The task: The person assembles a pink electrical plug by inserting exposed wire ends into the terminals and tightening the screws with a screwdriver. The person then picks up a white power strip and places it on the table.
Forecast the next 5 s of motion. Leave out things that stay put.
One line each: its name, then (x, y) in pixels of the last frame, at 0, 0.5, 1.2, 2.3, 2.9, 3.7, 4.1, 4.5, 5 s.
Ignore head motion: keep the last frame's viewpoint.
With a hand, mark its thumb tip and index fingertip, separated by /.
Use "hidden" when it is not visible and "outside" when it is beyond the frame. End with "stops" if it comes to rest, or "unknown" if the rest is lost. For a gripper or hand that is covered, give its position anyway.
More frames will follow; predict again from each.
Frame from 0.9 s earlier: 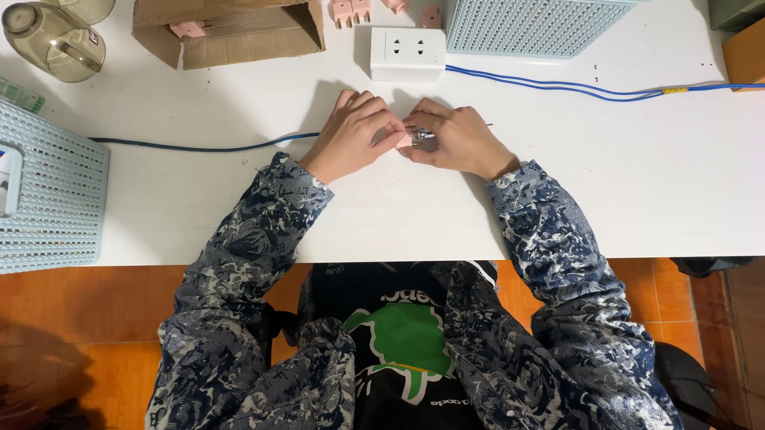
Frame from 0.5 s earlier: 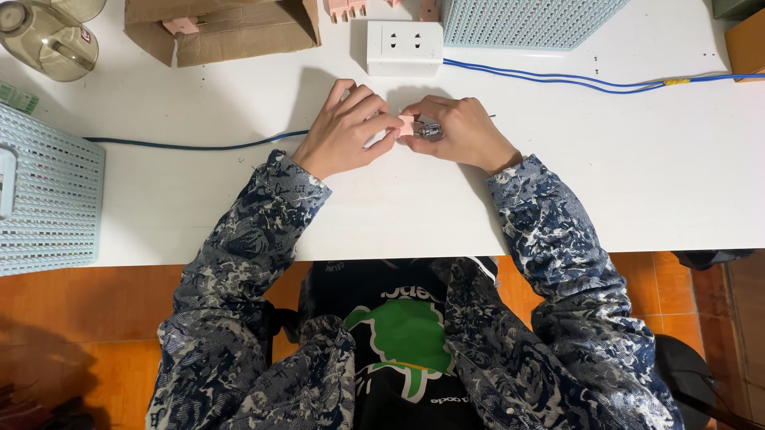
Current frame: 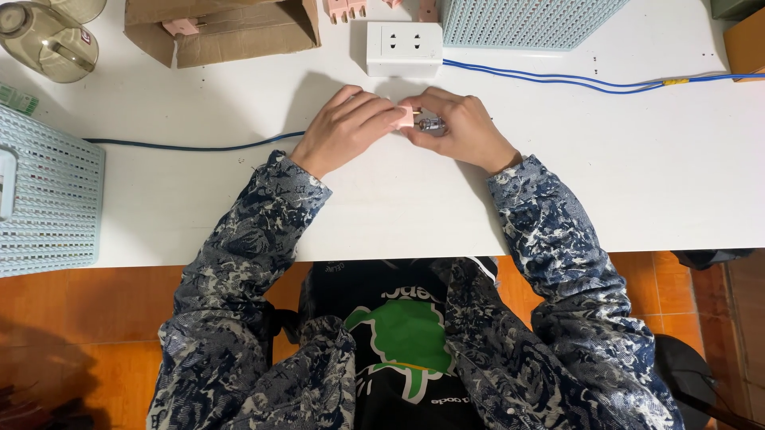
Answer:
pink electrical plug: (405, 117) (357, 51) (384, 73) (387, 71) (362, 53) (365, 56) (366, 55) (371, 60) (378, 59)
clear-handled screwdriver: (434, 124) (409, 114) (428, 96) (447, 74) (420, 69) (418, 81) (414, 77) (417, 83) (417, 87)
left hand: (394, 120)/(398, 114) (353, 66)/(350, 47) (386, 89)/(388, 67) (372, 79)/(383, 71) (349, 62)/(357, 54) (353, 66)/(359, 60) (358, 70)/(359, 64) (366, 75)/(363, 60) (370, 77)/(368, 63)
right hand: (404, 132)/(405, 104) (387, 109)/(377, 101) (393, 87)/(395, 80) (424, 65)/(425, 50) (432, 79)/(434, 62) (424, 88)/(422, 79) (422, 86)/(420, 79) (416, 92)/(423, 83) (412, 94)/(421, 81)

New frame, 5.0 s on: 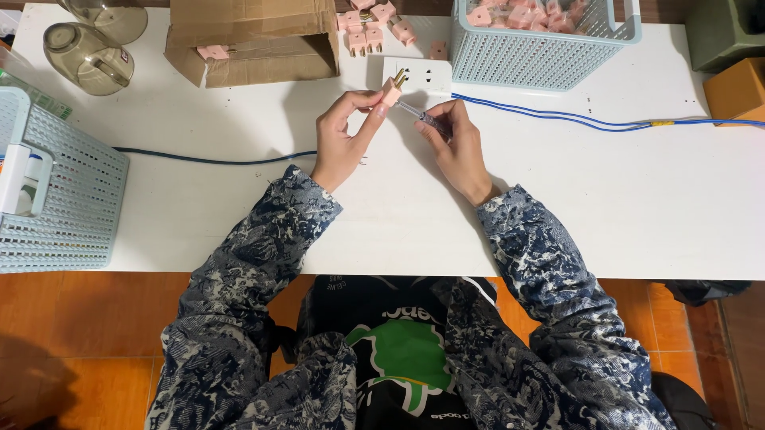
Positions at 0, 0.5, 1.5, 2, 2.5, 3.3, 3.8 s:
pink electrical plug: (392, 92) (394, 94) (393, 93) (395, 97) (390, 91) (392, 97) (389, 113)
clear-handled screwdriver: (426, 118) (427, 121) (424, 119) (424, 123) (417, 121) (417, 134) (416, 132)
right hand: (420, 124)/(429, 113) (416, 125)/(424, 115) (419, 124)/(422, 116) (414, 128)/(424, 121) (417, 126)/(414, 124) (420, 133)/(410, 146) (416, 137)/(419, 124)

